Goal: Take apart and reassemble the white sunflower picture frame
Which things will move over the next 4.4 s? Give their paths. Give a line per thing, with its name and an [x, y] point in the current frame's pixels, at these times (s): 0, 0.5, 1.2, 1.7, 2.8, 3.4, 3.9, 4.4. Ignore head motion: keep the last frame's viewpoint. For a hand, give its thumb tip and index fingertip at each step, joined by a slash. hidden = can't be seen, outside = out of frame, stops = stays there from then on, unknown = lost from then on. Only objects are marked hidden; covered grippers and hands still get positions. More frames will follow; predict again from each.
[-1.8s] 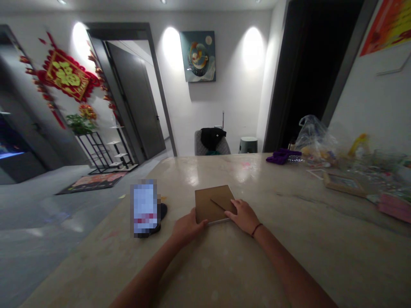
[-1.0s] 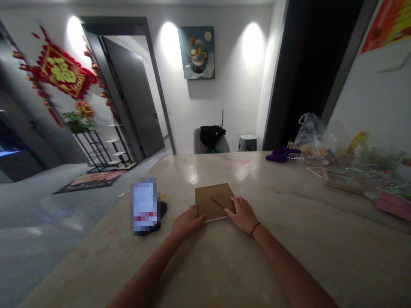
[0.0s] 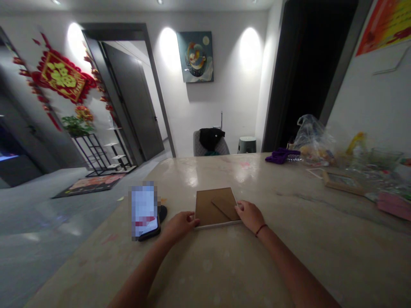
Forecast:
white picture frame: [216, 209] [215, 204] [216, 202] [218, 202] [211, 204] [212, 203] [213, 198] [213, 198]
left hand: [199, 219]/[197, 218] [198, 212]/[199, 209] [188, 213]/[186, 196] [194, 220]/[199, 215] [199, 208]/[200, 214] [205, 220]/[194, 211] [192, 198]/[196, 215] [180, 195]/[193, 213]
right hand: [237, 207]/[236, 205] [234, 205]/[235, 203] [250, 208]/[249, 189] [242, 201]/[237, 207] [226, 210]/[226, 204] [226, 218]/[231, 210] [241, 190]/[238, 207] [243, 191]/[242, 211]

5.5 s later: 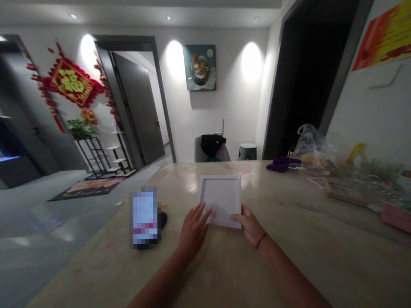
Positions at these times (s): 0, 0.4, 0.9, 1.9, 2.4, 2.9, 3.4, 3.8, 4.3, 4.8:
white picture frame: [221, 201] [217, 201] [202, 194] [226, 209] [224, 225] stops
brown backing board with stand: hidden hidden [206, 200] [226, 208] [223, 221] stops
left hand: [207, 224]/[212, 210] [207, 226]/[217, 214] [201, 214]/[198, 214] [203, 211]/[203, 206] [208, 221]/[206, 220] [207, 221]/[210, 221] [207, 219]/[203, 213] [209, 226]/[206, 212] stops
right hand: [231, 216]/[231, 206] [228, 212]/[225, 204] [234, 207]/[235, 207] [246, 202]/[246, 200] [232, 213]/[236, 202] [227, 219]/[229, 209] stops

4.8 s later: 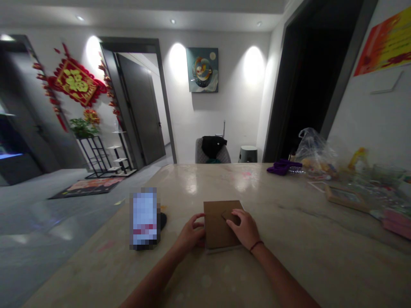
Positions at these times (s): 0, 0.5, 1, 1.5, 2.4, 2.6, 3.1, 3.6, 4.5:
white picture frame: [224, 230] [224, 230] [224, 231] [225, 225] [226, 229] [225, 230] [225, 222] [210, 214] [215, 218]
brown backing board with stand: [223, 224] [224, 224] [223, 224] [224, 220] [211, 210] [214, 212] [248, 191] [255, 209] [260, 211]
sunflower print: hidden hidden hidden hidden [227, 232] [227, 232] [224, 220] [209, 213] [215, 218]
left hand: [211, 228]/[205, 216] [209, 226]/[206, 217] [209, 221]/[205, 219] [206, 222]/[201, 217] [191, 214]/[189, 208] [193, 215]/[192, 209] [217, 238]/[214, 220] [206, 231]/[196, 214] [215, 240]/[207, 218]
right hand: [229, 220]/[231, 214] [230, 219]/[231, 214] [229, 216]/[230, 211] [244, 216]/[240, 209] [242, 207]/[241, 205] [235, 208]/[234, 206] [267, 196]/[267, 194] [274, 205]/[272, 203] [225, 225]/[233, 211]

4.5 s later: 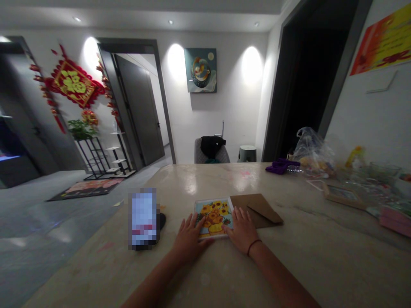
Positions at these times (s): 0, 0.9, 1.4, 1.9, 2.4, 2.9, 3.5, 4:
sunflower print: [214, 217] [215, 215] [218, 216] [215, 206] [215, 198] [214, 198] [223, 198] [222, 196]
right hand: [223, 224]/[232, 211] [226, 235]/[227, 212] [235, 207]/[233, 203] [232, 210]/[234, 210] [235, 205]/[237, 204] [231, 214]/[231, 205] [234, 213]/[227, 211] [236, 206]/[235, 204]

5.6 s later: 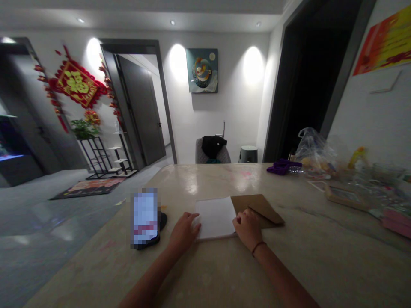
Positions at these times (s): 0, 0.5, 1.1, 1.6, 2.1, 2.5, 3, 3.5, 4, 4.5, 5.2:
brown backing board with stand: [257, 210] [257, 210] [253, 211] [237, 205] [222, 218] stops
left hand: [198, 225]/[199, 216] [198, 226]/[196, 216] [195, 225]/[196, 216] [194, 221]/[195, 211] [200, 220]/[198, 210] [200, 226]/[201, 217] [200, 226]/[201, 217] [203, 227]/[202, 216] [206, 228]/[204, 217] [207, 228]/[204, 216] [209, 228]/[209, 217]
right hand: [238, 218]/[238, 223] [233, 223]/[230, 211] [264, 214]/[267, 204] [247, 206]/[247, 203] [229, 219]/[229, 215] [228, 220]/[229, 216] [230, 218]/[232, 219] [227, 225]/[233, 209] [226, 228]/[231, 210] [226, 227]/[231, 211] [224, 230]/[226, 213]

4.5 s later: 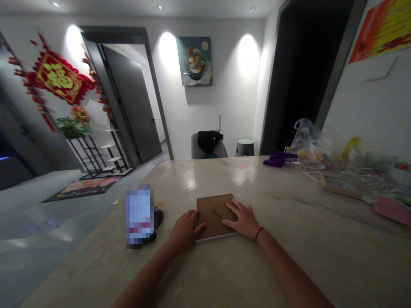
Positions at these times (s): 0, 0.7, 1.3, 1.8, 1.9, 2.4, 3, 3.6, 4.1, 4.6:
white picture frame: [216, 218] [216, 218] [217, 214] [216, 208] [216, 208] [216, 208] [214, 206] [212, 198] [214, 196] [215, 195]
brown backing board with stand: [216, 216] [216, 215] [217, 211] [216, 204] [216, 204] [216, 204] [214, 204] [211, 196] [212, 196] [200, 191]
left hand: [204, 224]/[200, 212] [206, 224]/[205, 212] [207, 230]/[203, 217] [192, 210]/[187, 193] [185, 208]/[183, 190] [185, 219]/[184, 196] [200, 221]/[199, 221] [191, 217]/[194, 214] [192, 210]/[188, 205] [217, 231]/[217, 217]
right hand: [223, 221]/[227, 205] [221, 224]/[223, 208] [231, 232]/[228, 213] [239, 200]/[244, 183] [250, 196]/[256, 178] [253, 214]/[245, 189] [233, 207]/[234, 212] [234, 208]/[233, 200] [228, 207]/[228, 202] [223, 203]/[214, 197]

